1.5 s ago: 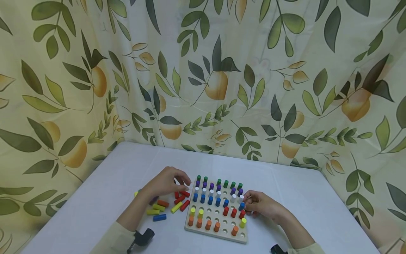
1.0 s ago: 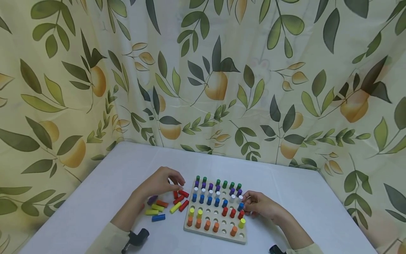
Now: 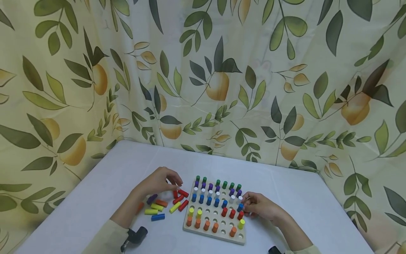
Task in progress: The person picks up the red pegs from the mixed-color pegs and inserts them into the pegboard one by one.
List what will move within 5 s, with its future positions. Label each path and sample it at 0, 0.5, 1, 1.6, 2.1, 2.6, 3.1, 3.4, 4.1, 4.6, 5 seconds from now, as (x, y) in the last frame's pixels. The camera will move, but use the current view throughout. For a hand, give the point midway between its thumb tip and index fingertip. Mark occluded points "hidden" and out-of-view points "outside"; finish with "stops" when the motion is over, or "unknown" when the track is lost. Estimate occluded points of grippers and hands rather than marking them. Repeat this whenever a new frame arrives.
red peg: (175, 194) (175, 194) (173, 193) (174, 190) (174, 191) (174, 191) (175, 192) (175, 190) (173, 182) (173, 179) (175, 177)
left hand: (188, 187) (187, 190) (185, 191) (184, 192) (184, 192) (184, 193) (184, 193) (184, 192) (182, 185) (182, 182) (183, 181)

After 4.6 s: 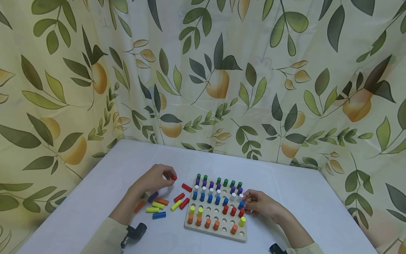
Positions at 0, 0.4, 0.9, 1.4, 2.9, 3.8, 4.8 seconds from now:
red peg: (174, 178) (175, 176) (177, 177) (177, 177) (183, 177) (189, 181) (197, 187)
left hand: (183, 181) (184, 179) (186, 180) (187, 180) (192, 180) (198, 183) (206, 189)

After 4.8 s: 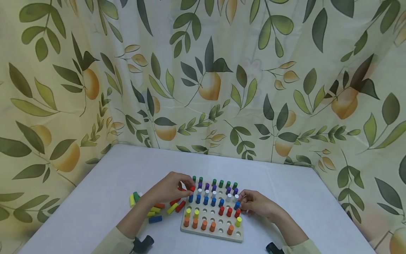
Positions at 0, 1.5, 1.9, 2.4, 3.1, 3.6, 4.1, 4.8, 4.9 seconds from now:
red peg: (192, 189) (199, 193) (204, 195) (208, 200) (212, 204) (213, 206) stops
left hand: (201, 190) (208, 195) (213, 197) (217, 202) (219, 204) (220, 207) stops

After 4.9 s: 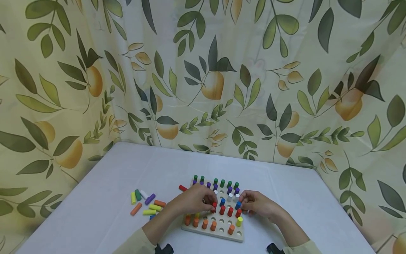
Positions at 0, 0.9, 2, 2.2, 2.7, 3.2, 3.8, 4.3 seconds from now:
left hand: (222, 207) (223, 208) (222, 209) (222, 209) (222, 209) (221, 206) (215, 198) (207, 189)

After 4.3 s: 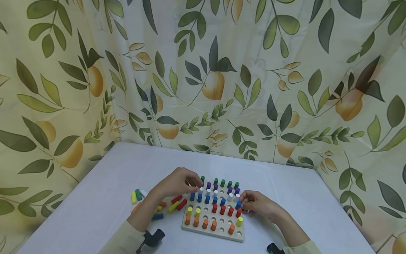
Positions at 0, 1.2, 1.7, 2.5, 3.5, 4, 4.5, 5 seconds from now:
left hand: (208, 188) (190, 182) (193, 186) (188, 189) (189, 191) (190, 192) (190, 191) (190, 188)

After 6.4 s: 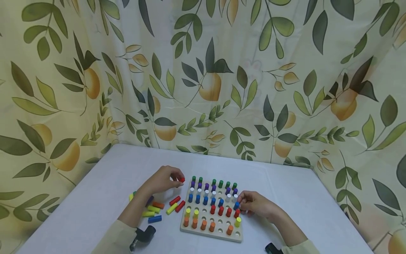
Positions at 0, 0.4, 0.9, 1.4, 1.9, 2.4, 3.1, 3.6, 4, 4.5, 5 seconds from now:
red peg: (182, 179) (183, 178) (184, 178) (186, 179) (189, 182) (194, 186) (196, 188) (197, 190) (199, 191) (200, 193) (201, 195)
left hand: (191, 183) (192, 182) (193, 181) (195, 182) (198, 184) (202, 189) (204, 191) (206, 192) (207, 194) (208, 196) (209, 198)

